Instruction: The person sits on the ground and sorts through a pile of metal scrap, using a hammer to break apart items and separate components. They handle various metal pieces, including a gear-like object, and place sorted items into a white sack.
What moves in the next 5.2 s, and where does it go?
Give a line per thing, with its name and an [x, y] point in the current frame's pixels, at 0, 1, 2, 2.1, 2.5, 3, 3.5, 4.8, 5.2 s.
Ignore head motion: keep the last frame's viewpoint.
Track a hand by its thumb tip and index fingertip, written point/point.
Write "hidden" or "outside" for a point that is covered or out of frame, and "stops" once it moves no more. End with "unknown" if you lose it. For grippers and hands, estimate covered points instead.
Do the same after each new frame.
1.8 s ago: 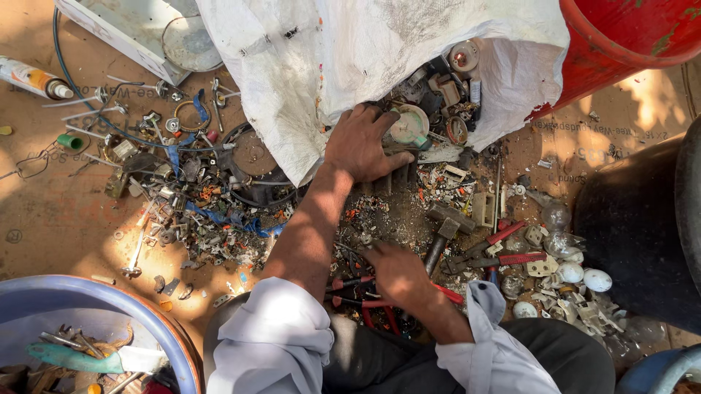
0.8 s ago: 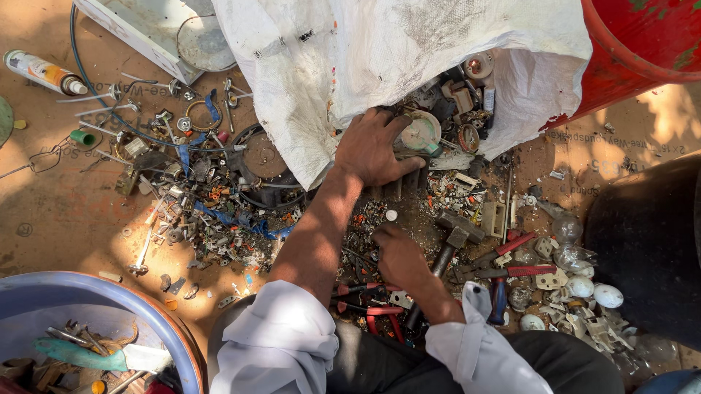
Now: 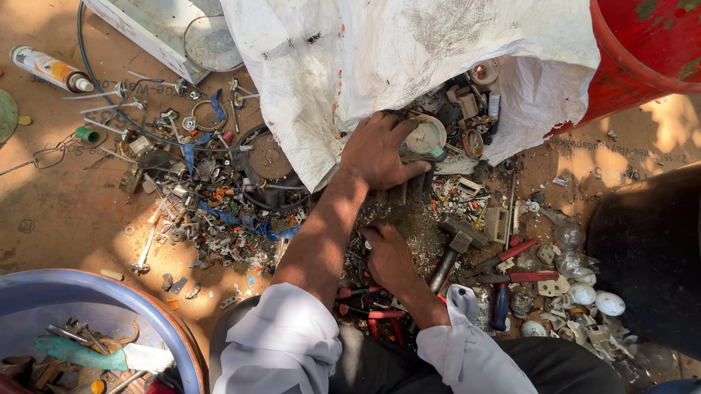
dark metal gear: [402, 177] [395, 207] stops
white woven sack: [381, 42] [381, 42] [381, 42] [381, 42] [381, 42] [381, 42] [381, 42] outside outside
small whitish metal piece: hidden hidden [405, 267] [408, 271] [458, 317] outside hidden hidden hidden
left hand: [428, 171]/[413, 121] [436, 247]/[425, 204] [345, 260]/[346, 259] [345, 256]/[343, 250] [364, 311]/[357, 293] [372, 295]/[357, 271] [371, 253]/[363, 244] [376, 255]/[366, 240] [363, 173]/[329, 125]
right hand: [380, 240]/[368, 218] [387, 325]/[381, 307] [409, 276]/[408, 258] [412, 278]/[411, 261] [392, 280]/[394, 263] outside/[526, 386] [553, 349]/[558, 312] [269, 72]/[268, 74] [277, 101]/[270, 109]

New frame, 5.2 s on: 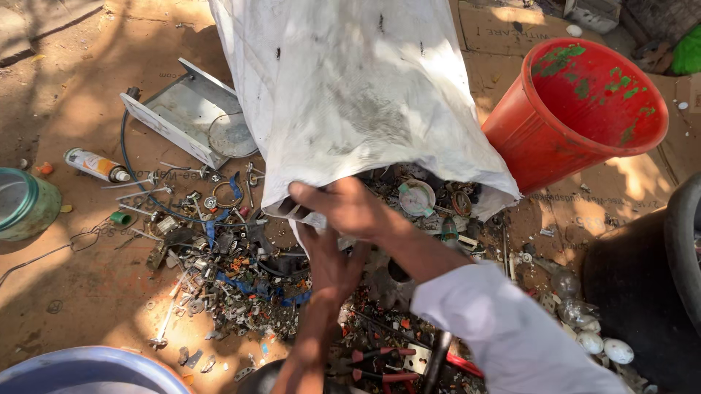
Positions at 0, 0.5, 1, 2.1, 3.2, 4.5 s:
white woven sack: [361, 98] [353, 89] [347, 87] [352, 86] [344, 83] [337, 83]
left hand: [363, 234]/[332, 197] [327, 213]/[319, 186] [322, 211]/[286, 167] [331, 213]/[313, 179] [326, 207]/[302, 168] [314, 215]/[288, 173]
right hand: [293, 184]/[286, 190] [383, 158]/[378, 134] [365, 188]/[360, 166] [425, 191]/[414, 160] [416, 181]/[404, 170] [363, 158]/[348, 135]

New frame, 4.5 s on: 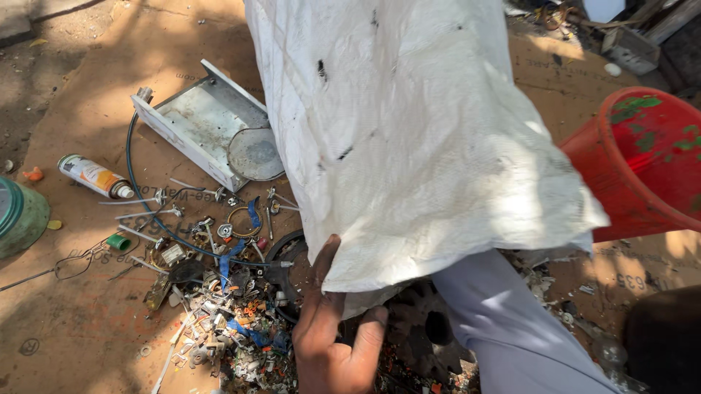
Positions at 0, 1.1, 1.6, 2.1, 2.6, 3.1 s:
white woven sack: [411, 142] [415, 146] [412, 131] [424, 127] [391, 139] [413, 131]
left hand: [375, 315]/[347, 254] [381, 309]/[367, 257] [394, 306]/[381, 298] [332, 263]/[328, 245] [320, 268]/[309, 260] [389, 280]/[378, 265]
right hand: [398, 205]/[384, 178] [416, 186]/[403, 165] [489, 238]/[466, 223] [525, 205]/[574, 156] [444, 182]/[457, 148] [523, 362]/[512, 348]

